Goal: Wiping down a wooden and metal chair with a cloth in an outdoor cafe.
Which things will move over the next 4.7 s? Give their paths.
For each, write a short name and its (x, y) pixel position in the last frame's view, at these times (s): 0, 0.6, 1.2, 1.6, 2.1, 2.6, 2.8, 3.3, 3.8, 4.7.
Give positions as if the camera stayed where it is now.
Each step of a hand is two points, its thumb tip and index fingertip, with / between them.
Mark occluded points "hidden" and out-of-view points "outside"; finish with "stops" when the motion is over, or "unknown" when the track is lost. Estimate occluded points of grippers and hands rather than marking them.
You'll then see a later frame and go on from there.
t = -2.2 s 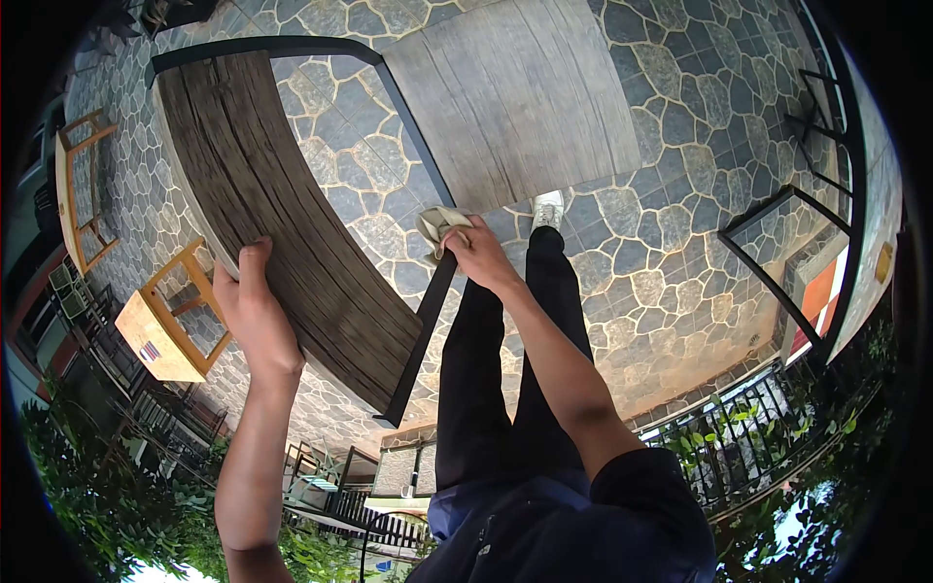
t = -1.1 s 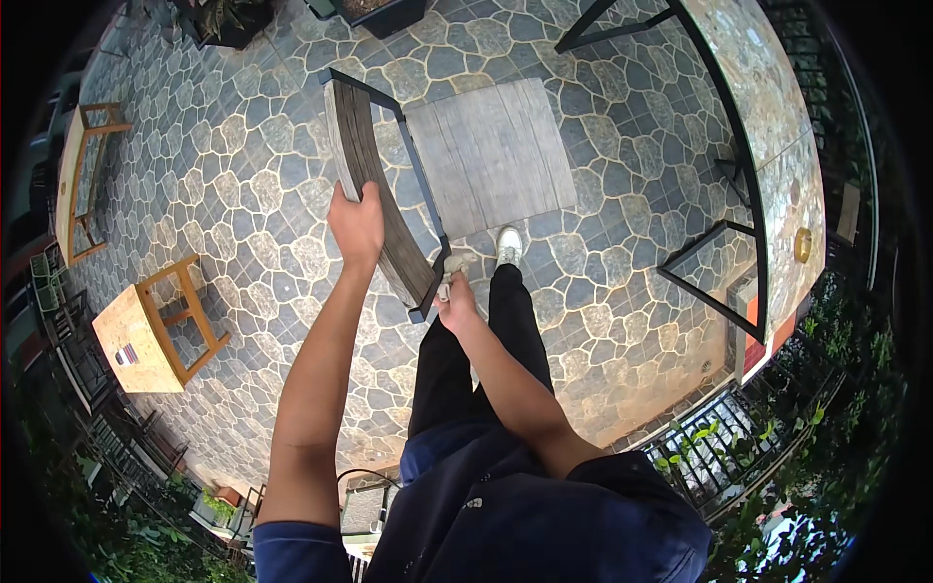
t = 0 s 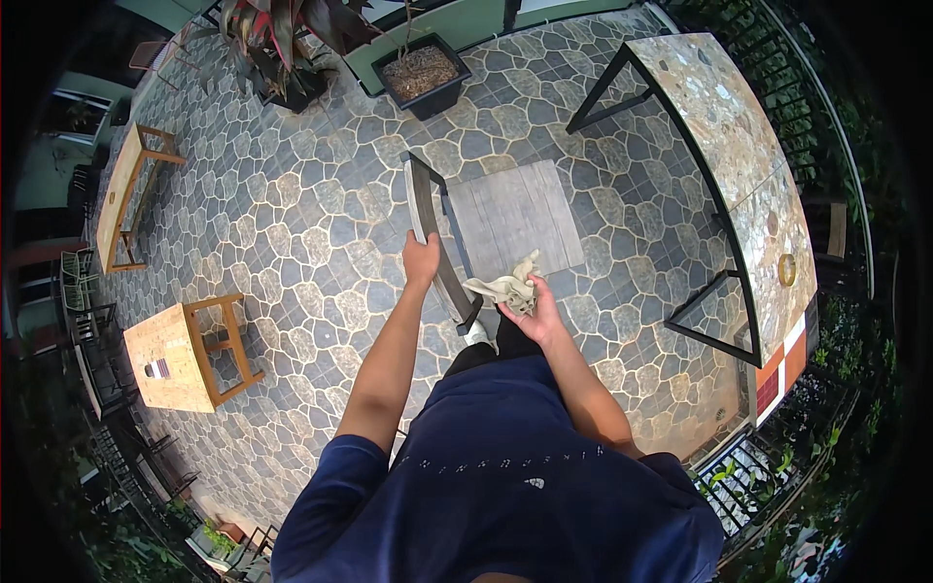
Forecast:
wooden chair with black metal frame: (513, 222) (510, 205) (506, 202) (511, 200) (507, 204) (505, 209) (507, 206) (509, 210) (509, 227) (509, 227)
beige cloth: (509, 287) (413, 179) (438, 202) (439, 207) (443, 207) (435, 225) (447, 215) (432, 184) (475, 292) (402, 345)
left hand: (428, 232)/(411, 231) (400, 176)/(397, 181) (399, 190)/(395, 199) (403, 189)/(399, 200) (401, 191)/(396, 195) (400, 200)/(395, 205) (402, 190)/(398, 196) (397, 180)/(398, 175) (381, 243)/(386, 234) (412, 349)/(404, 323)
right hand: (534, 272)/(513, 273) (415, 188)/(415, 184) (443, 207)/(442, 206) (442, 203)/(444, 206) (437, 207)/(435, 209) (446, 233)/(440, 230) (451, 219)/(447, 217) (435, 211)/(422, 188) (489, 320)/(467, 299) (447, 286)/(463, 255)

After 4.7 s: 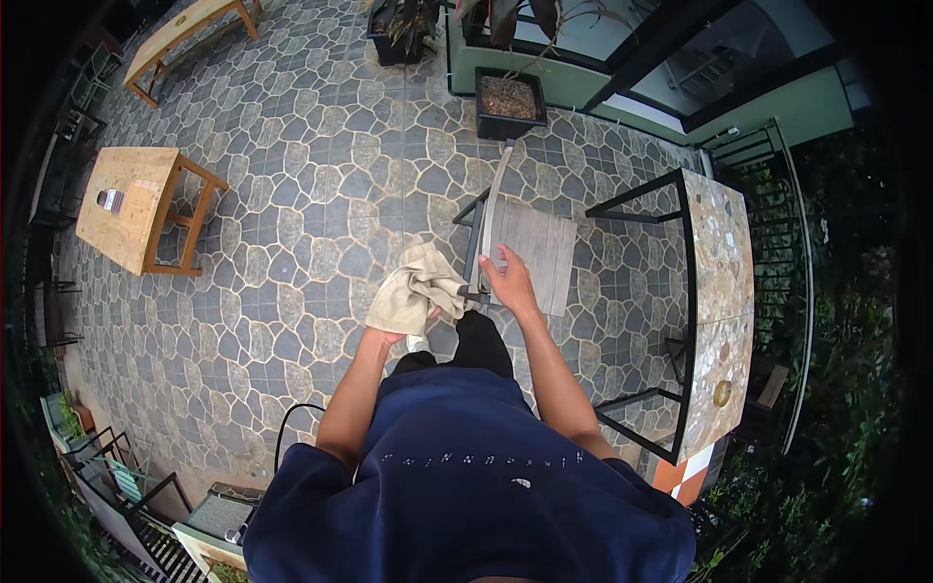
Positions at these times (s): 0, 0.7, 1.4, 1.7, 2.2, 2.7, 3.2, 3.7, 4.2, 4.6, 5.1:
beige cloth: (417, 289) (458, 232) (482, 195) (475, 248) (507, 168) (486, 217) (469, 244) (461, 278) (459, 283) (445, 372) (464, 330)
left hand: (427, 295)/(428, 271) (456, 226)/(456, 216) (477, 188)/(481, 182) (472, 237)/(476, 230) (499, 166)/(500, 163) (481, 217)/(483, 208) (465, 239)/(468, 230) (463, 268)/(466, 260) (463, 270)/(469, 272) (434, 378)/(452, 366) (484, 306)/(490, 301)
right hand: (482, 260)/(500, 246) (450, 276)/(465, 241) (468, 289)/(486, 255) (480, 289)/(495, 255) (480, 292)/(496, 267) (481, 287)/(496, 260) (480, 305)/(501, 298) (402, 465)/(403, 466) (408, 422)/(410, 420) (460, 371)/(452, 360) (481, 329)/(475, 319)

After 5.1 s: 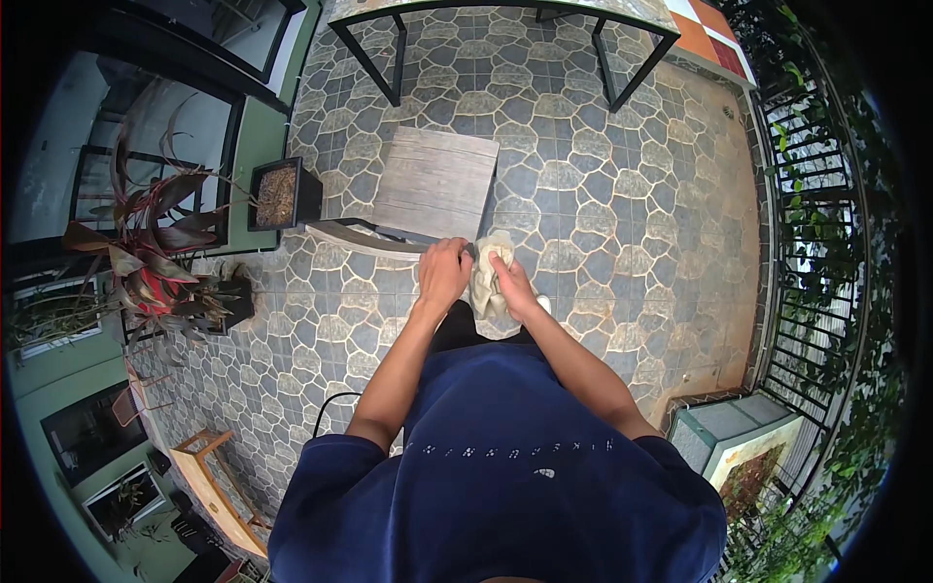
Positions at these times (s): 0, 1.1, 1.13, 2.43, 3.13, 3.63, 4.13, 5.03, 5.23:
wooden chair with black metal frame: (437, 182) (449, 171) (446, 172) (406, 178) (400, 189) (396, 185) (386, 175) (381, 156) (382, 153)
beige cloth: (493, 270) (471, 250) (471, 250) (457, 263) (349, 284) (347, 280) (339, 227) (387, 235) (391, 234)
left hand: (466, 253)/(463, 243) (420, 243)/(422, 255) (418, 243)/(420, 256) (437, 240)/(455, 243) (335, 283)/(348, 275) (336, 272)/(340, 265) (338, 227)/(339, 221) (387, 232)/(389, 234) (388, 234)/(388, 235)
right hand: (493, 253)/(484, 256) (469, 245)/(471, 248) (467, 248)/(467, 252) (465, 255)/(458, 253) (406, 252)/(404, 232) (399, 257)/(403, 240) (398, 266)/(405, 246) (363, 275)/(371, 252) (356, 276)/(363, 251)

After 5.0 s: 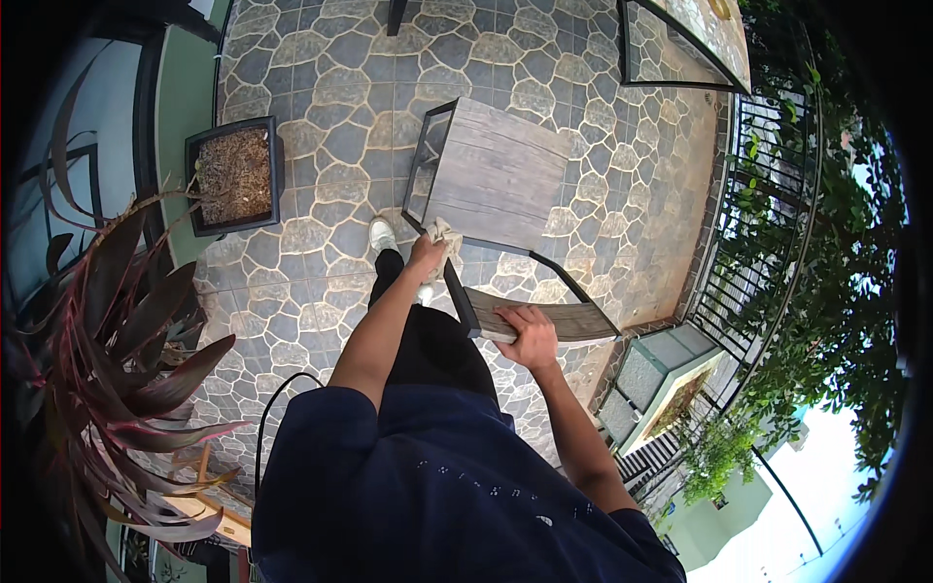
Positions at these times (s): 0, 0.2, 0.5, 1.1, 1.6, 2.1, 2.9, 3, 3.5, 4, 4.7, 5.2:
beige cloth: (442, 239) (428, 226) (414, 231) (462, 268) (439, 241) (455, 265) (406, 240) (407, 243) (432, 292) (491, 359) (585, 379) (651, 358)
left hand: (448, 239)/(440, 234) (429, 229)/(421, 225) (419, 232)/(408, 228) (466, 280)/(459, 265) (452, 253)/(441, 242) (465, 277)/(456, 264) (407, 244)/(415, 242) (409, 247)/(420, 246) (418, 269)/(438, 265) (491, 351)/(492, 342) (594, 373)/(582, 364) (651, 363)/(648, 346)
right hand: (497, 336)/(501, 309) (496, 343)/(499, 313) (497, 346)/(500, 316) (498, 336)/(503, 309) (500, 331)/(504, 305) (499, 330)/(507, 307) (492, 347)/(502, 319) (492, 343)/(502, 318) (484, 312)/(495, 291) (513, 377)/(515, 352) (591, 390)/(586, 374) (653, 367)/(651, 356)

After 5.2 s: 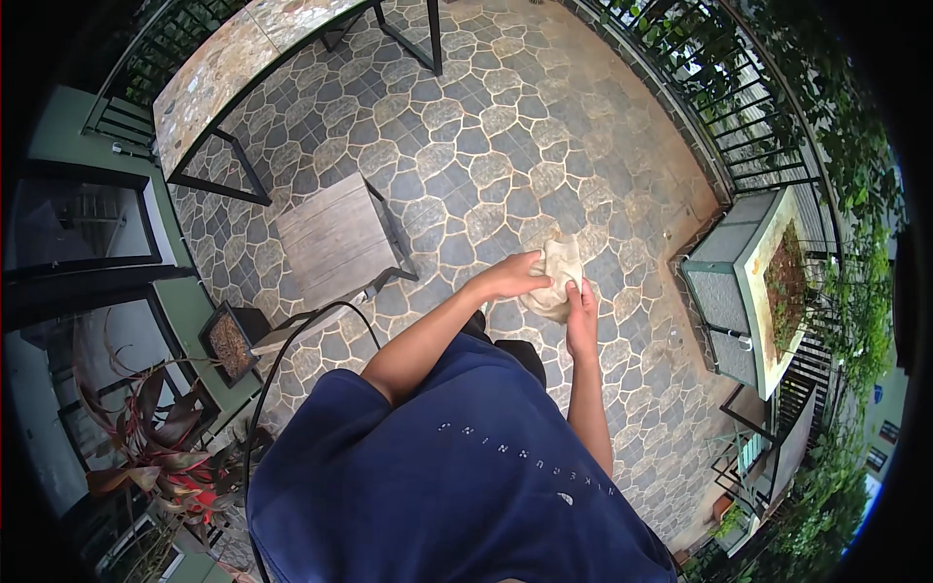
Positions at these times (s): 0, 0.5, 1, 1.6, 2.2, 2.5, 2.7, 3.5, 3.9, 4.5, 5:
beige cloth: (555, 277) (505, 209) (416, 151) (350, 150) (337, 181) (311, 206) (302, 225) (392, 186) (377, 193) (386, 174) (353, 152)
left hand: (549, 283)/(546, 266) (450, 186)/(463, 195) (399, 141)/(408, 146) (320, 152)/(330, 164) (330, 216)/(336, 217) (349, 213)/(336, 232) (326, 216)/(321, 239) unknown
right hand: (568, 285)/(560, 274) (529, 189)/(511, 185) (414, 145)/(402, 137) (347, 140)/(332, 142) (331, 173)/(326, 175) (311, 202)/(306, 206) (307, 216)/(301, 223) (393, 172)/(396, 180) (382, 185)/(382, 191) (386, 169)/(388, 172) (347, 147)/(351, 153)

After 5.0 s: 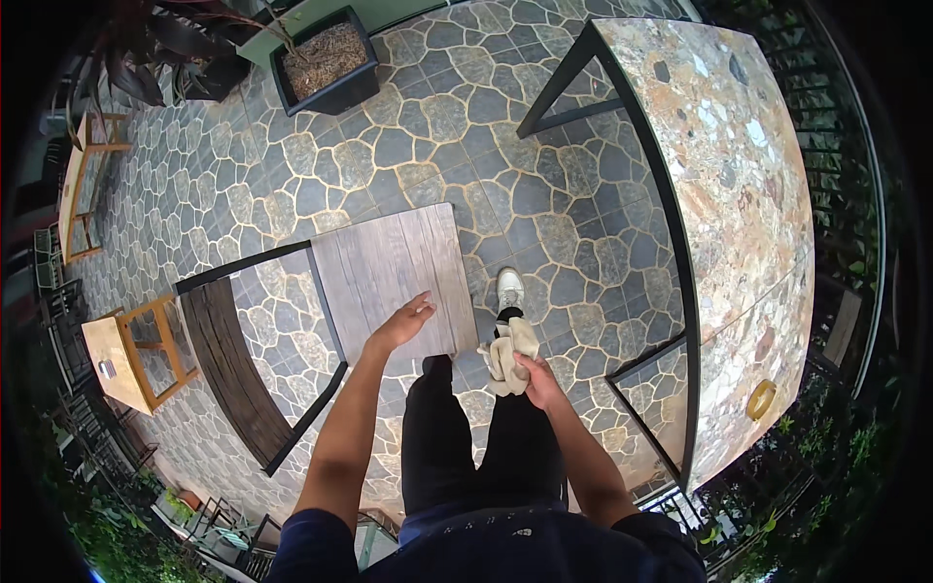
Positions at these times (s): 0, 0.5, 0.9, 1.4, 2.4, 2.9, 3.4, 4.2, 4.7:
wooden chair with black metal frame: (391, 281) (391, 281) (391, 281) (391, 281) (396, 284) (408, 262) (389, 244) (374, 191) (343, 164)
beige cloth: (507, 356) (440, 464) (430, 514) (419, 544) (381, 507) (406, 497) (444, 457) (323, 327) (338, 298)
left hand: (436, 305)/(427, 287) (436, 463)/(443, 431) (430, 523)/(436, 490) (420, 549)/(428, 524) (334, 433)/(337, 407) (308, 379)/(308, 360) (240, 338)/(257, 331) (259, 267)/(258, 250) (274, 275)/(262, 257)
right hand: (517, 353)/(512, 346) (431, 487)/(444, 461) (427, 531)/(438, 514) (420, 558)/(433, 542) (383, 518)/(388, 505) (405, 508)/(413, 495) (436, 468)/(445, 455) (320, 335)/(333, 332) (323, 306)/(331, 304)

